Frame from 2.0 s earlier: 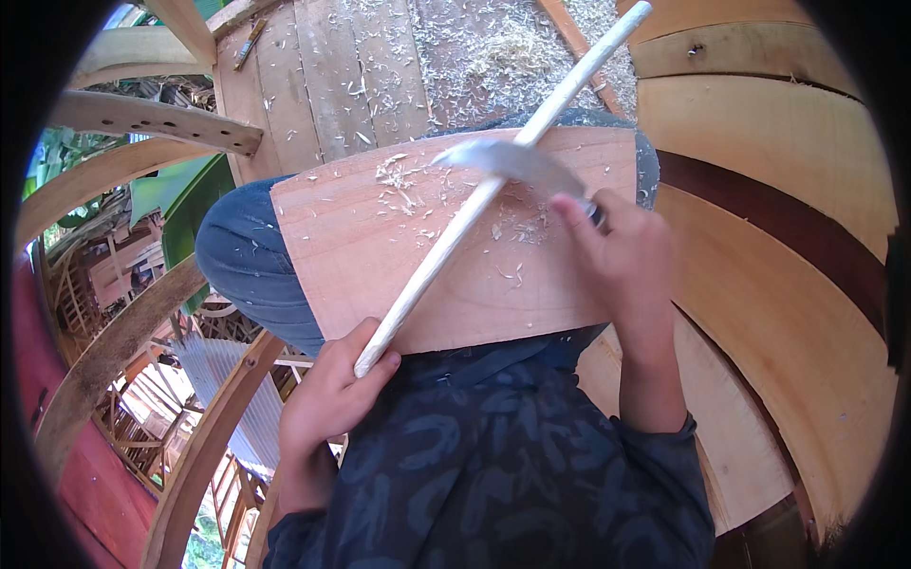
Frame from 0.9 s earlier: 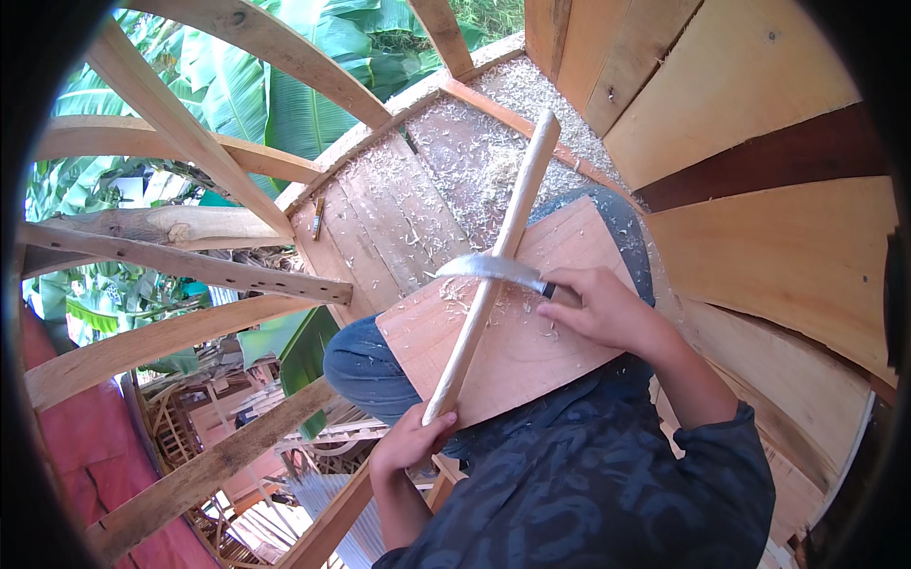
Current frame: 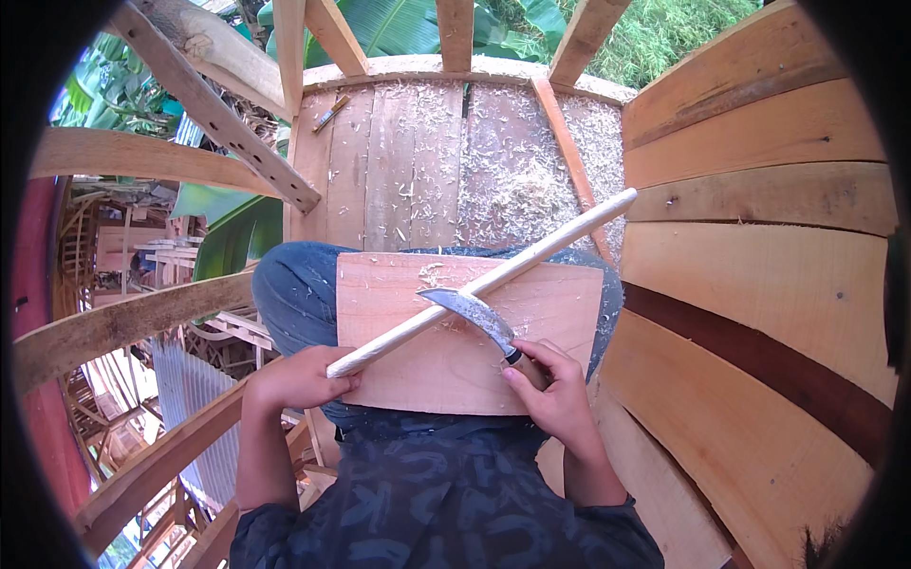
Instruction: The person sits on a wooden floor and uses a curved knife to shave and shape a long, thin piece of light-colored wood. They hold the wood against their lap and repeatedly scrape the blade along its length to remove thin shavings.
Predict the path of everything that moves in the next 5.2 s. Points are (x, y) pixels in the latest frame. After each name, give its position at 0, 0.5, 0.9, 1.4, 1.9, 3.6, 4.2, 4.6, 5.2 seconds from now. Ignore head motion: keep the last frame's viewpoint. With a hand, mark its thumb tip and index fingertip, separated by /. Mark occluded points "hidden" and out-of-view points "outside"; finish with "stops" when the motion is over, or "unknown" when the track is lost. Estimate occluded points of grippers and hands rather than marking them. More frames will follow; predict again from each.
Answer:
curved knife with wooden handle: (492, 324) (525, 315) (540, 312) (603, 292) (593, 289) (532, 304) (551, 288) (513, 318) (557, 291)
right hand: (507, 374)/(513, 342) (530, 359)/(515, 339) (543, 355)/(522, 340) (594, 334)/(573, 316) (594, 331)/(571, 313) (546, 338)/(516, 340) (562, 326)/(534, 324) (549, 338)/(522, 343) (571, 328)/(546, 328)

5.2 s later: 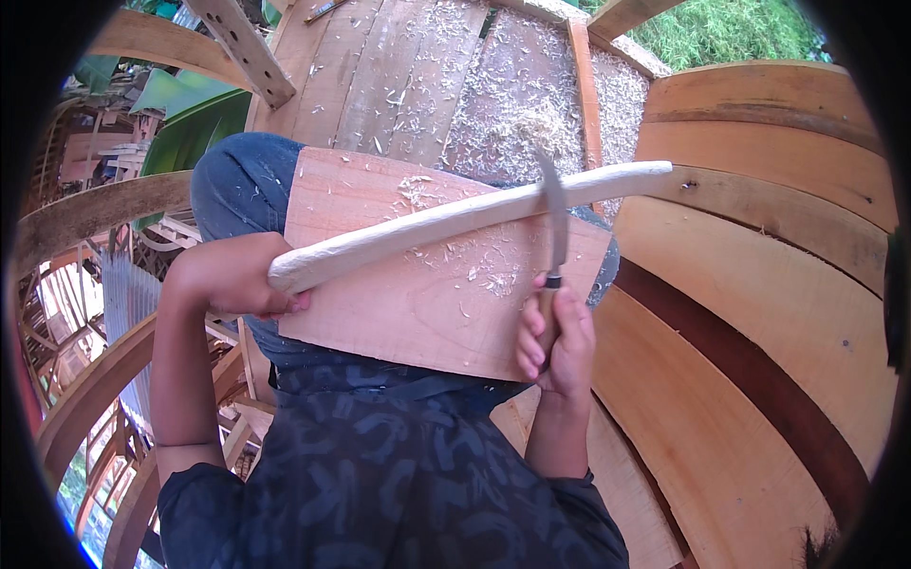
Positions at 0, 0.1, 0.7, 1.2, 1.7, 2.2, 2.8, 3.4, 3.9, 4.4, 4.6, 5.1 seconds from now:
long pale wooden slat: (470, 213) (471, 213) (467, 216) (469, 218) (456, 223) (446, 242) (472, 236) (470, 230) (472, 231) (467, 236) (468, 233) (460, 232)
curved knife with wooden handle: (558, 242) (612, 237) (511, 251) (566, 240) (593, 243) (451, 295) (474, 289) (514, 280) (614, 271) (558, 292) (580, 291) (584, 290)
left hand: (301, 312)/(291, 301) (303, 311)/(290, 300) (308, 307)/(290, 298) (308, 304)/(295, 293) (306, 314)/(293, 302) (280, 301)/(281, 258) (283, 294)/(281, 260) stops
right hand: (565, 288)/(536, 281) (583, 283)/(554, 274) (524, 297)/(494, 293) (558, 292)/(525, 286) (584, 289)/(563, 274) (457, 348)/(440, 346) (491, 335)/(466, 340) (533, 322)/(501, 317) (586, 316)/(560, 307) (562, 336)/(535, 328) (583, 331)/(553, 324) (546, 337)/(544, 324)

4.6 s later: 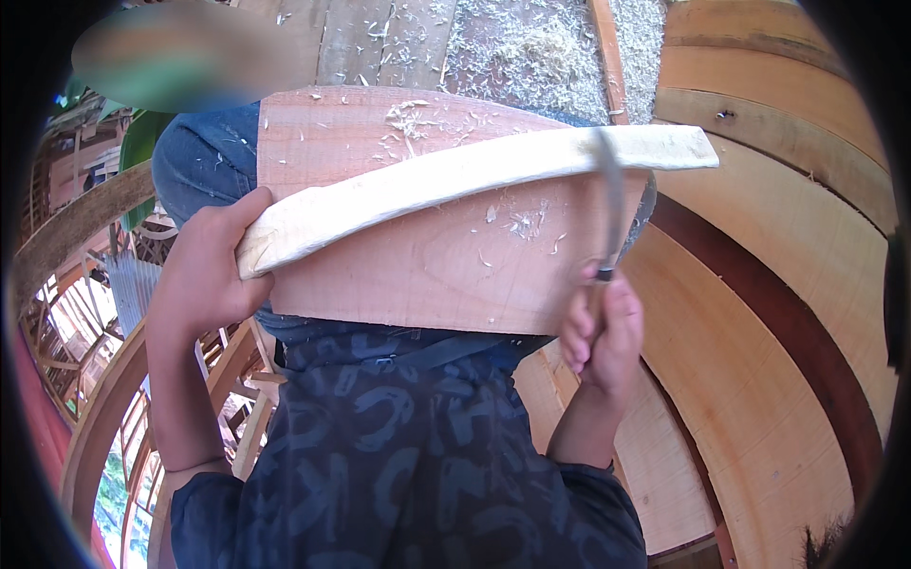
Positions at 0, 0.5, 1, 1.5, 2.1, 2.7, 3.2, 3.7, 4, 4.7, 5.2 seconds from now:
long pale wooden slat: (475, 168) (465, 168) (491, 195) (474, 212) (478, 203) (473, 195) (475, 185) (465, 202) (463, 197) (446, 216) (439, 222)
curved knife with wooden handle: (615, 230) (620, 229) (540, 247) (574, 232) (548, 242) (552, 229) (526, 221) (660, 195) (521, 219) (532, 207) (447, 272)
left hand: (259, 272)/(260, 229) (263, 275)/(260, 232) (348, 336)/(305, 293) (355, 340)/(324, 298) (342, 344)/(323, 303) (341, 346)/(326, 299) (324, 344)/(320, 306) (316, 349)/(321, 311) (314, 354)/(328, 322) (290, 363)/(318, 364) (280, 357)/(319, 383)
right hand: (620, 277)/(585, 269) (579, 287)/(574, 271) (553, 309)/(567, 286) (570, 282)/(581, 275) (568, 272)/(584, 264) (561, 262)/(582, 253) (530, 264)/(552, 250) (622, 242)/(634, 238) (536, 253)/(557, 242) (547, 256)/(565, 242) (479, 309)/(499, 290)

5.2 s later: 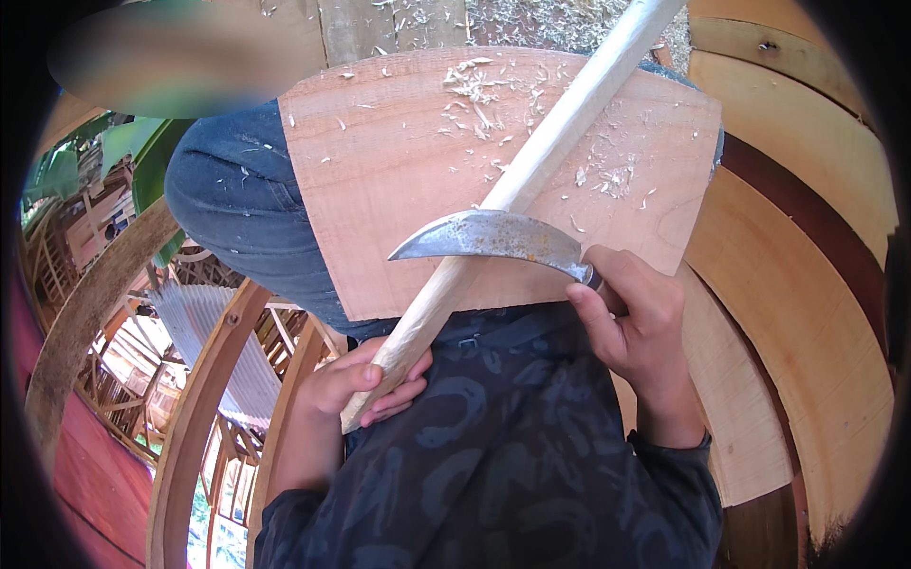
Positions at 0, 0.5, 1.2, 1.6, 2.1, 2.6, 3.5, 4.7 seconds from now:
long pale wooden slat: (518, 188) (522, 196) (532, 196) (535, 209) (537, 209) (540, 215) (530, 211) (521, 193)
curved knife with wooden handle: (538, 242) (703, 169) (687, 196) (604, 215) (536, 302) (662, 226) (663, 233) (656, 200)
left hand: (371, 368)/(412, 380) (376, 368)/(416, 381) (395, 374)/(423, 379) (417, 385)/(430, 370) (421, 393)/(430, 372) (421, 397)/(434, 366) (408, 386)/(428, 370) (369, 342)/(410, 368)
right hand: (578, 278)/(596, 255) (695, 223)/(700, 214) (682, 252)/(693, 236) (627, 256)/(645, 240) (561, 332)/(583, 306) (654, 277)/(671, 260) (658, 283)/(672, 265) (651, 244)/(660, 249)

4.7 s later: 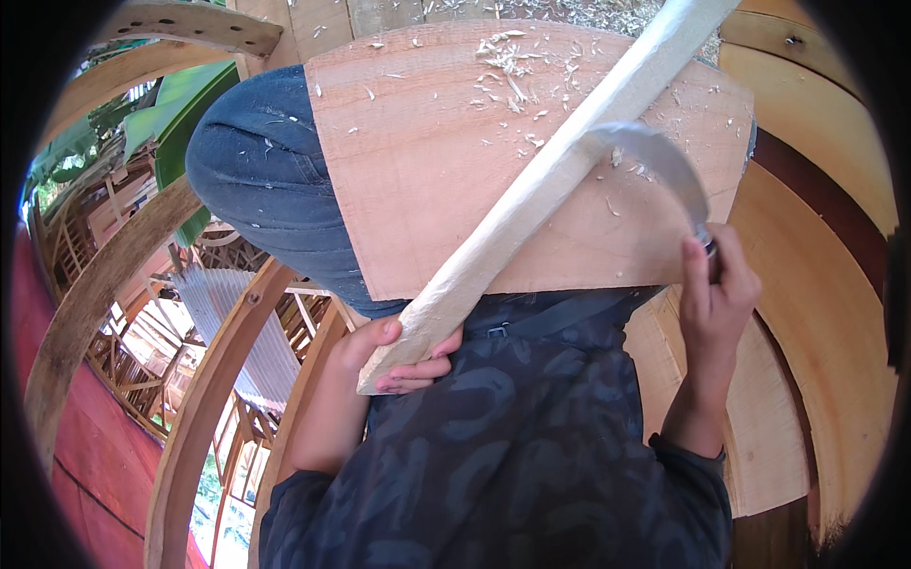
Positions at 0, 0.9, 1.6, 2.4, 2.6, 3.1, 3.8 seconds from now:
long pale wooden slat: (549, 176) (552, 173) (566, 165) (567, 154) (564, 160) (560, 168) (563, 169)
curved knife with wooden handle: (686, 188) (590, 199) (689, 120) (662, 119) (773, 99) (626, 170) (620, 179)
right hand: (682, 234)/(690, 239) (608, 240)/(638, 243) (692, 167)/(704, 187) (693, 151)/(712, 176) (758, 144)/(759, 167) (659, 197)/(692, 215) (654, 211)/(683, 218)

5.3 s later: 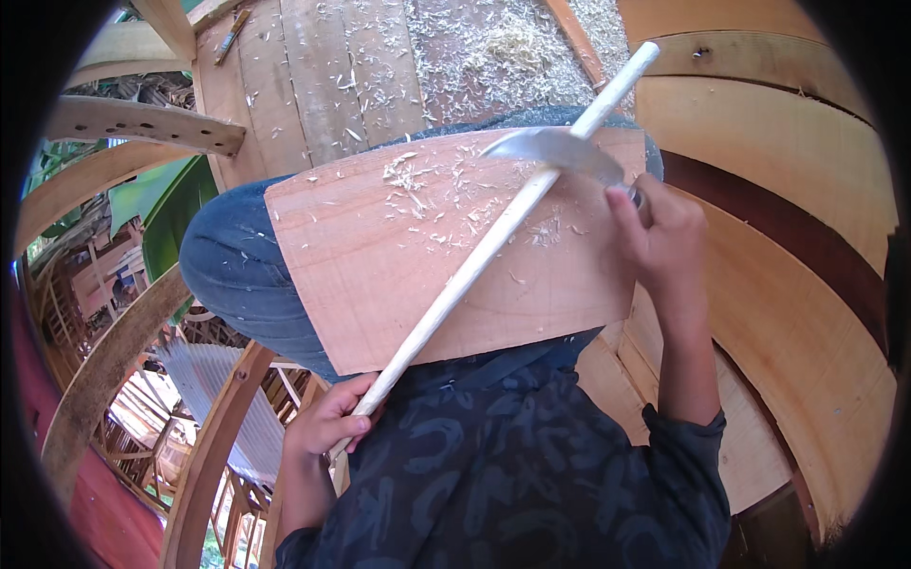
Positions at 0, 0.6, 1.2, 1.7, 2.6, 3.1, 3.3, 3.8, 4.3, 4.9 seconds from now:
long pale wooden slat: (498, 233) (494, 233) (486, 220) (489, 219) (484, 218) (465, 236) (472, 227) (466, 225) (476, 213) (474, 216)
curved knife with wooden handle: (592, 162) (689, 154) (622, 171) (563, 216) (595, 168) (553, 228) (480, 306) (625, 183) (594, 178) (533, 256)
left hand: (365, 421)/(380, 408) (366, 431)/(353, 391) (367, 424)/(355, 390) (361, 424)/(356, 390) (368, 416)/(352, 379) (373, 407)/(345, 368) (382, 390)/(341, 359) (387, 380)/(343, 356) (396, 370)/(351, 350) (404, 371)/(359, 352)
right hand: (616, 183)/(641, 203) (678, 188)/(697, 224) (616, 205)/(650, 234) (597, 213)/(634, 238) (603, 199)/(636, 227) (580, 250)/(609, 259) (499, 322)/(544, 319) (611, 222)/(640, 250) (594, 222)/(631, 249) (543, 277)/(595, 283)

